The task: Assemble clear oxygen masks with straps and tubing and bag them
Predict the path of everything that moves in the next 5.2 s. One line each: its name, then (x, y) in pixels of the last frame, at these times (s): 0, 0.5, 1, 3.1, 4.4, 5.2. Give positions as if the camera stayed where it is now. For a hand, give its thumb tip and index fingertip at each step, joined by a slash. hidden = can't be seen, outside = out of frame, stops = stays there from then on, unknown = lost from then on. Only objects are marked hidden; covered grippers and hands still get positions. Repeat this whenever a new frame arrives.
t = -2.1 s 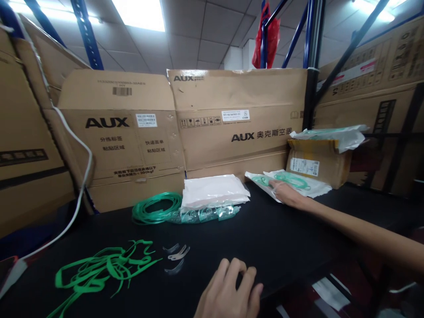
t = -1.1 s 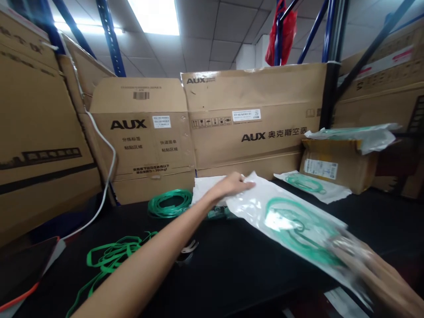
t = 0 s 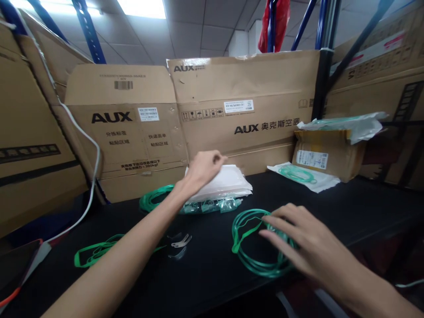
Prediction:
coiled green tubing: (262, 241) (258, 233) (247, 247) (235, 259) (239, 230) (163, 195)
clear green oxygen mask: (280, 230) (278, 232) (265, 265) (271, 271) hidden (269, 240)
green elastic strap: (246, 235) (252, 234) (240, 236) (234, 242) hidden (248, 217)
left hand: (227, 162)/(221, 166) (281, 278)/(277, 273) (261, 295)/(247, 270) unknown
right hand: (266, 233)/(258, 224) (284, 230)/(273, 212) (267, 281)/(258, 250) (275, 296)/(249, 274) unknown

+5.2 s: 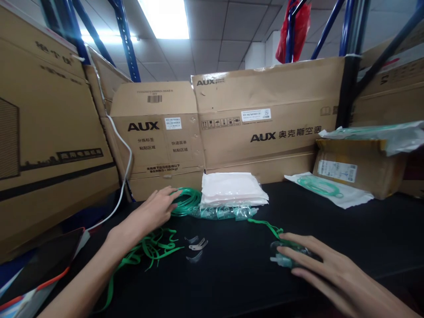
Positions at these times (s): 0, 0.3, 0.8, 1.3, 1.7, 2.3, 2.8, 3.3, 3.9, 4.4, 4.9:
clear green oxygen mask: (290, 253) (275, 271) (282, 271) (279, 278) (294, 242) (284, 259) (278, 273) (281, 274) (320, 233) (296, 244) (269, 257)
green elastic strap: (266, 225) (254, 235) (250, 268) (251, 271) (269, 261) (250, 260) (245, 251) (251, 257) (245, 257) (175, 229) (153, 239)
left hand: (180, 202)/(186, 194) (240, 258)/(251, 236) (250, 269)/(255, 253) (254, 275)/(259, 274) (249, 269)/(251, 281) (246, 270)/(255, 275) (255, 288)/(265, 288) (253, 282)/(267, 287) (249, 278)/(259, 291) (167, 216)/(172, 209) (152, 227)/(148, 213)
right hand: (298, 269)/(277, 247) (286, 278)/(262, 264) (283, 287)/(274, 261) (283, 293)/(270, 264) (293, 252)/(284, 236) (288, 270)/(273, 249) (284, 284)/(268, 261) (285, 285)/(269, 263) (321, 241)/(313, 229) (299, 252)/(290, 230) (276, 268)/(262, 243)

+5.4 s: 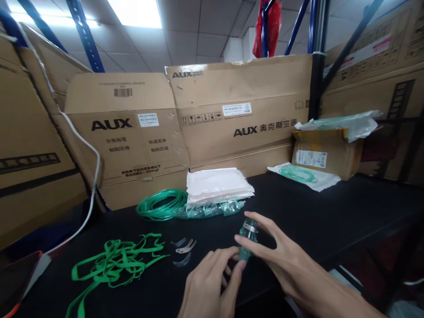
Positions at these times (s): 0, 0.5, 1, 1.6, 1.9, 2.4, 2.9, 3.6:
clear green oxygen mask: (248, 238) (240, 250) (246, 255) (248, 264) (247, 264) (250, 257) (246, 260) (246, 263)
metal nose clip: (250, 228) (229, 238) (235, 255) (243, 269) (240, 259) (245, 258) (245, 260) (248, 262)
left hand: (237, 263)/(243, 254) (227, 257)/(230, 255) (231, 267)/(234, 259) (230, 282)/(244, 269) (229, 274)/(244, 268) (235, 272)/(245, 272) (236, 270)/(244, 274) (236, 271)/(244, 277)
right hand: (270, 250)/(237, 235) (250, 265)/(234, 243) (253, 263)/(245, 247) (251, 274)/(234, 253) (249, 270)/(234, 255) (248, 261)/(236, 250) (250, 263)/(229, 254) (250, 267)/(231, 253)

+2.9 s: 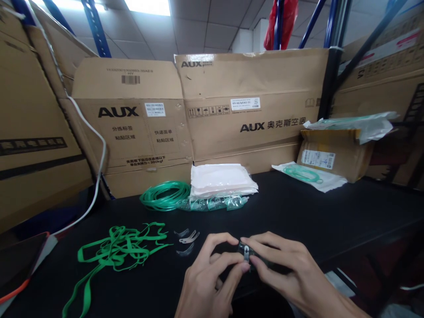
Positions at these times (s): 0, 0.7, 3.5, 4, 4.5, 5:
white and clear packaging bag: (308, 176) (308, 176) (300, 173) (320, 209) (229, 159) (227, 171)
metal nose clip: (246, 254) (248, 256) (184, 233) stops
coiled green tubing: (302, 173) (302, 173) (299, 171) (316, 206) (335, 204) (290, 213)
clear green oxygen mask: hidden hidden (310, 173) (312, 200) (317, 195) (319, 208)
green elastic strap: hidden hidden hidden (291, 200) (319, 207) (296, 203)
right hand: (255, 257)/(235, 246) (254, 260)/(236, 246) (305, 173)/(303, 170) (338, 221)/(331, 211) (355, 221)/(342, 215) (279, 234)/(279, 232)

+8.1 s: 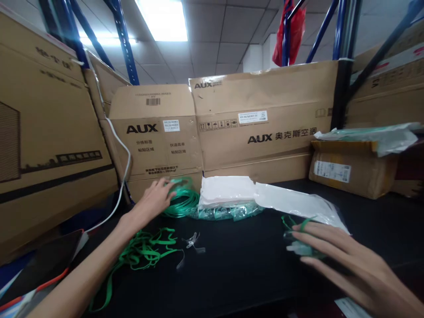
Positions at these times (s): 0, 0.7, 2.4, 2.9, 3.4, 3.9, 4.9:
clear green oxygen mask: hidden (273, 257) hidden (261, 260) (252, 267) (247, 255) (249, 260)
green elastic strap: hidden (253, 244) (226, 248) (159, 243) (145, 245) hidden hidden
metal nose clip: hidden hidden hidden hidden (237, 262) (240, 257) (245, 260)
left hand: (181, 185)/(179, 183) (248, 268)/(251, 257) (217, 252)/(225, 251) (162, 234)/(169, 221) (237, 267)/(239, 256) (235, 262)/(243, 260) (239, 269)/(246, 274)

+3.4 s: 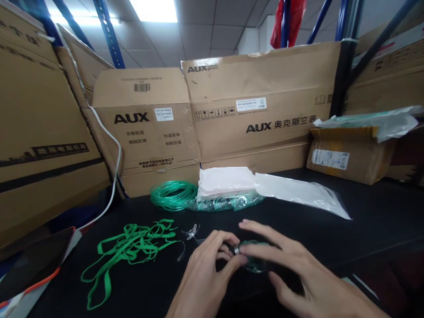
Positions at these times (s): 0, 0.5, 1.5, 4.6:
clear green oxygen mask: (254, 255) (249, 244) (250, 249) (194, 205)
metal nose clip: (237, 251) (239, 246) (245, 248) (206, 256)
left hand: (238, 256)/(241, 245) (237, 252)/(244, 249) (241, 258)/(248, 263) (193, 206)/(193, 198)
right hand: (267, 273)/(237, 251) (251, 254)/(241, 237) (249, 251)/(234, 247) unknown

